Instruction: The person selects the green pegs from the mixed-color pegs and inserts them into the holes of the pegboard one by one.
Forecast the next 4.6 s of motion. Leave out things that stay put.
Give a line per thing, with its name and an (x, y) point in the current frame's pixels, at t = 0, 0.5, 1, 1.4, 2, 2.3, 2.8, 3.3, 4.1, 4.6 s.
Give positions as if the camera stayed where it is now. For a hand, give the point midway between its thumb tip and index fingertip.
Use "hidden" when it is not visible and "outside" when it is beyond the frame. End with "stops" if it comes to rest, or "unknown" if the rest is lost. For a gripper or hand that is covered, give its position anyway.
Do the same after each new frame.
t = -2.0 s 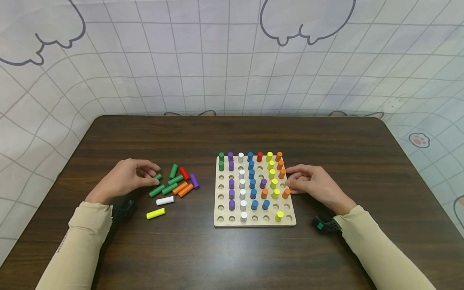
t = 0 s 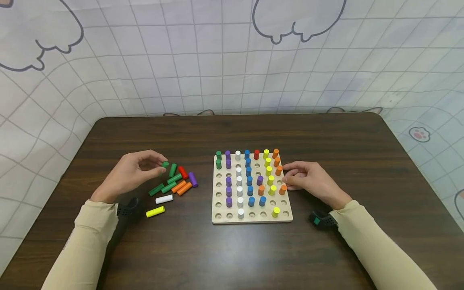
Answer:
green peg: (165, 166) (181, 162) (200, 157) (206, 159) (210, 164) (213, 166) (217, 168) (219, 171) stops
left hand: (169, 167) (184, 164) (201, 159) (206, 161) (212, 165) (214, 166) (216, 169) (218, 170) (217, 171) (206, 162)

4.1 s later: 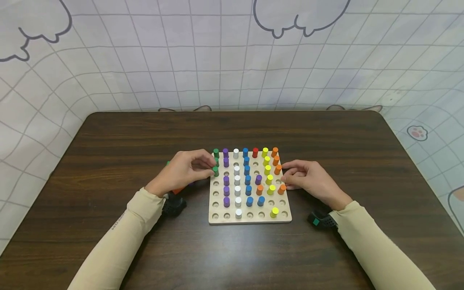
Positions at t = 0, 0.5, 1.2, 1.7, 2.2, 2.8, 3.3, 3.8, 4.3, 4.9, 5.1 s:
left hand: (214, 170) (204, 161) (183, 158) (172, 161) (170, 165) stops

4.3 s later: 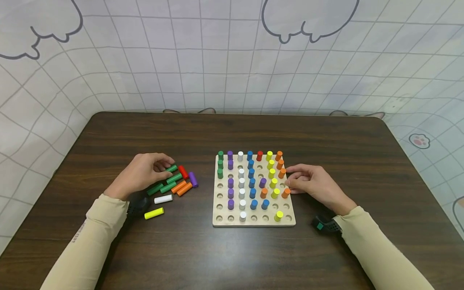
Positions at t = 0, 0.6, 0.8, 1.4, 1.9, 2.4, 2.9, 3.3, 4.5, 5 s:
green peg: (172, 169) (172, 169) (171, 169) (169, 168) (170, 166) (172, 166) (176, 166) (181, 167) (201, 164) (211, 163)
left hand: (175, 169) (175, 169) (175, 169) (173, 168) (173, 167) (175, 167) (179, 168) (183, 169) (202, 166) (212, 165)

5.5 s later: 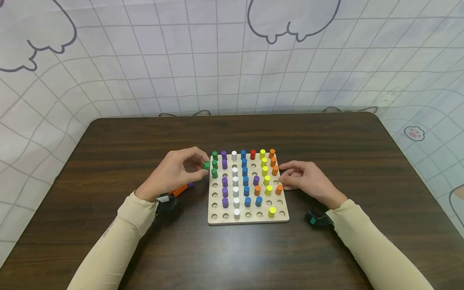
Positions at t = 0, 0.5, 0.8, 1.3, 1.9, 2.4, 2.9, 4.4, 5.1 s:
green peg: (206, 166) (208, 169) (210, 172) (211, 176) (214, 180) stops
left hand: (208, 168) (209, 170) (210, 174) (212, 176) (214, 180) (214, 180) (214, 179) (167, 177) (159, 182)

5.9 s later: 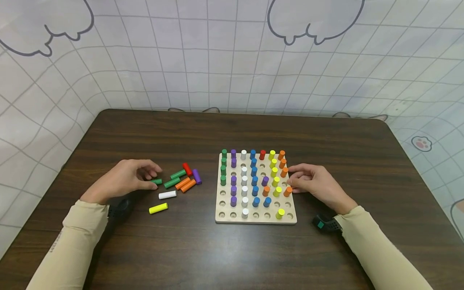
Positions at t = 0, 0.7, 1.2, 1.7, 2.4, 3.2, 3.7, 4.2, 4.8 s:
green peg: (156, 182) (160, 177) (163, 174) (164, 172) (166, 170) (180, 173) (193, 179) (207, 183) (217, 186)
left hand: (162, 180) (163, 177) (166, 175) (168, 172) (171, 167) (185, 171) (197, 177) (210, 183) (219, 186)

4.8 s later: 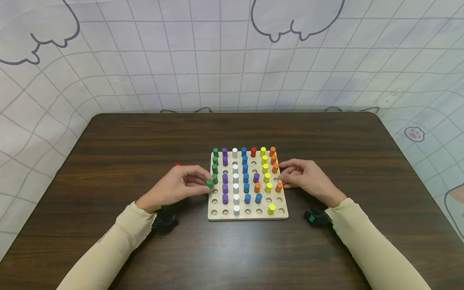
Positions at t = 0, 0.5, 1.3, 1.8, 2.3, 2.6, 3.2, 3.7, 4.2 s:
left hand: (211, 185) (214, 187) (214, 188) (203, 180) (182, 167) (175, 166) (171, 171) stops

